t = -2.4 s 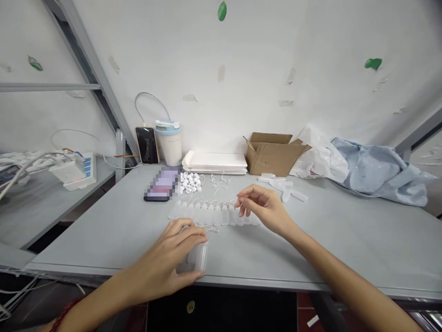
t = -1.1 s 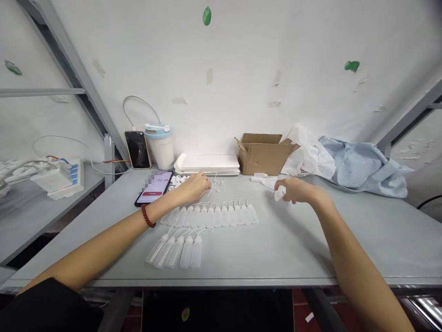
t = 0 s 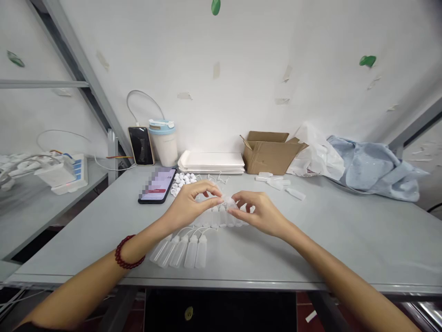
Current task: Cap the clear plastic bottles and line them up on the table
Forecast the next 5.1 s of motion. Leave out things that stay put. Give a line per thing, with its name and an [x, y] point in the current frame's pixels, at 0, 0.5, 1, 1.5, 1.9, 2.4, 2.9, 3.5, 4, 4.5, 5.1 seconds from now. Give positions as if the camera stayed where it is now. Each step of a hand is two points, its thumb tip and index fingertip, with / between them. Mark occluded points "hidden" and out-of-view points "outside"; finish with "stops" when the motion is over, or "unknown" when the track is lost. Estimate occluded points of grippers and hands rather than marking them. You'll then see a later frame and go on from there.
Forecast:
clear plastic bottle: [230, 204] [233, 196] [230, 201] [229, 205] [226, 222] [211, 257] [210, 253] stops
white nozzle cap with tether: [222, 198] [227, 195] [226, 194] [228, 193] [223, 205] [217, 221] [212, 238] stops
left hand: [223, 199]/[221, 200] [221, 209]/[231, 205] [223, 209]/[233, 198] [230, 217]/[233, 196] [227, 230]/[231, 210] [207, 271]/[215, 250] [211, 226]/[214, 218] [213, 190]/[214, 195] [213, 176]/[215, 179] unknown
right hand: [230, 210]/[231, 209] [231, 205]/[231, 188] [229, 210]/[229, 192] [230, 209]/[229, 195] [228, 215]/[227, 214] [243, 196]/[244, 206] [254, 187]/[253, 194] [287, 179]/[278, 178] [280, 178]/[273, 178] [280, 177]/[274, 177] [283, 177]/[277, 177]

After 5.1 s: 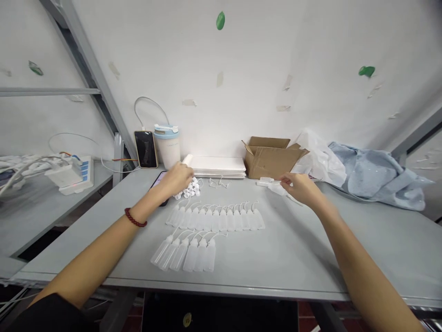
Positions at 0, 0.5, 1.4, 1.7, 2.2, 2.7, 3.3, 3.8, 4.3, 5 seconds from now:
clear plastic bottle: [278, 189] [277, 190] [275, 189] [274, 188] [268, 187] [238, 196] [236, 197] stops
white nozzle cap with tether: hidden hidden hidden [212, 180] [205, 181] [228, 189] [229, 192] [232, 193] stops
left hand: [188, 177]/[189, 180] [208, 183]/[211, 189] [211, 182]/[214, 189] [211, 183]/[212, 185] [199, 187]/[202, 184] [231, 187]/[232, 190] [231, 191]/[230, 196] [235, 195]/[235, 199] [237, 196]/[241, 200] [236, 201]/[235, 202]
right hand: [283, 183]/[277, 182] [281, 192]/[275, 188] [275, 191]/[270, 185] [274, 191]/[269, 185] [268, 191]/[263, 184] [241, 202]/[236, 193] [240, 204]/[235, 196] [238, 206]/[234, 189] [236, 207]/[231, 193] [236, 205]/[236, 201]

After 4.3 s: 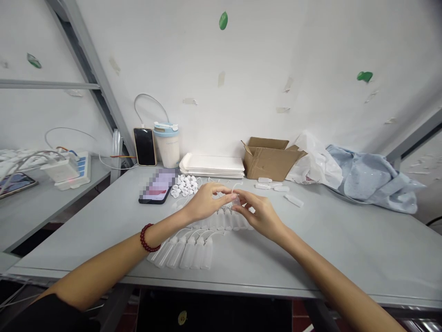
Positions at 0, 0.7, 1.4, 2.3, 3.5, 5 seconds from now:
clear plastic bottle: [235, 200] [235, 198] [228, 222] [215, 261] [217, 257] [217, 257]
white nozzle cap with tether: [233, 194] [232, 195] hidden hidden [217, 242] [217, 242]
clear plastic bottle: [263, 186] [263, 186] [263, 186] hidden [264, 185] [231, 200]
white nozzle cap with tether: hidden hidden hidden hidden [223, 183] [224, 195]
left hand: [236, 195]/[240, 199] [235, 200]/[234, 200] [229, 229]/[231, 214] [212, 275]/[219, 257] [218, 185]/[224, 188] [228, 199]/[226, 193]
right hand: [234, 206]/[230, 192] [235, 204]/[235, 200] [225, 214]/[228, 213] [249, 188]/[251, 198] [271, 187]/[264, 183] [232, 206]/[237, 206]

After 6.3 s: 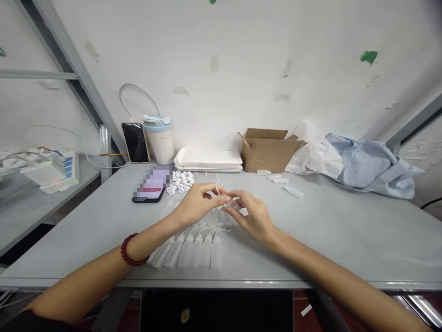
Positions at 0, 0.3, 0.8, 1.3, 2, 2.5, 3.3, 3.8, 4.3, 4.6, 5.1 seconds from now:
clear plastic bottle: [232, 203] [231, 202] [233, 197] [233, 219] [227, 258] stops
white nozzle cap with tether: [224, 197] [227, 198] [230, 191] hidden hidden [226, 242] stops
clear plastic bottle: [280, 180] [280, 180] [280, 180] [280, 180] [277, 179] [275, 178] [277, 180] [279, 181] [267, 182] [226, 196] [227, 203]
white nozzle cap with tether: hidden hidden hidden hidden hidden hidden hidden [194, 178] [198, 180] [215, 192] [221, 200]
left hand: [232, 197]/[232, 199] [232, 200]/[233, 189] [223, 203]/[236, 194] [232, 233]/[242, 211] [228, 278]/[225, 252] [204, 179]/[207, 178] [204, 177]/[205, 184] [199, 176]/[202, 178] [203, 177]/[201, 178] [218, 191]/[216, 193] [223, 196]/[223, 202]
right hand: [226, 207]/[226, 198] [227, 208]/[226, 196] [230, 200]/[233, 193] [238, 200]/[238, 216] [252, 185]/[256, 201] [280, 179]/[272, 173] [284, 184]/[273, 176] [289, 185]/[278, 179] [268, 187]/[262, 181] [233, 203]/[227, 196] [228, 208]/[221, 201]

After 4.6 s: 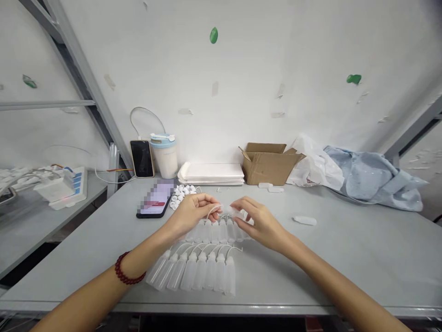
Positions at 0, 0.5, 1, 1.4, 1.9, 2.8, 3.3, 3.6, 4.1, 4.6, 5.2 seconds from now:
clear plastic bottle: [229, 211] [230, 219] [228, 222] [229, 224] [228, 214] [248, 274] [241, 286] [240, 280] stops
white nozzle cap with tether: [218, 207] [224, 215] [225, 217] [225, 221] [224, 212] hidden hidden [239, 262] stops
clear plastic bottle: [305, 220] [305, 220] [305, 220] [305, 220] [305, 220] [305, 220] [305, 220] [305, 220] [291, 194] [288, 140] hidden
left hand: [221, 206]/[219, 208] [226, 211]/[226, 218] [227, 220]/[231, 220] [229, 224]/[230, 227] [228, 219]/[228, 212] [255, 297]/[255, 261] [244, 318]/[238, 279] [226, 235]/[227, 223] [197, 203]/[200, 207] [253, 146]/[255, 144] [207, 187]/[210, 192]
right hand: [237, 218]/[230, 211] [231, 223]/[224, 216] [229, 226]/[228, 216] [229, 231]/[225, 220] [230, 222]/[227, 210] [262, 261]/[257, 268] [275, 234]/[281, 239] [309, 225]/[312, 214] [298, 198]/[288, 192] [280, 142]/[284, 137] [282, 194]/[272, 190]

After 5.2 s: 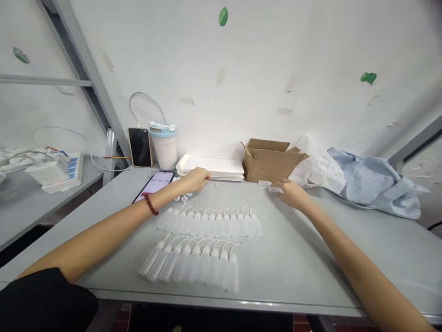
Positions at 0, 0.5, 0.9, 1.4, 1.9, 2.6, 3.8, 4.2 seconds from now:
clear plastic bottle: [275, 189] [273, 191] [228, 201] [228, 210] [230, 212] [232, 214] [232, 212] [237, 221]
white nozzle cap with tether: [209, 178] [219, 181] [222, 197] [224, 206] [226, 208] [226, 210] [228, 209] [236, 204]
left hand: [205, 181]/[208, 186] [215, 186]/[215, 193] [223, 197]/[225, 198] [224, 207]/[226, 207] [226, 210]/[231, 212] [228, 211]/[229, 212] [233, 219]/[232, 213] [235, 234]/[242, 208]
right hand: [281, 193]/[272, 188] [273, 194]/[269, 193] [232, 207]/[242, 208] [230, 219]/[237, 220] [229, 219]/[235, 220] [230, 218]/[233, 208] [231, 219]/[229, 210] [241, 210]/[232, 205]

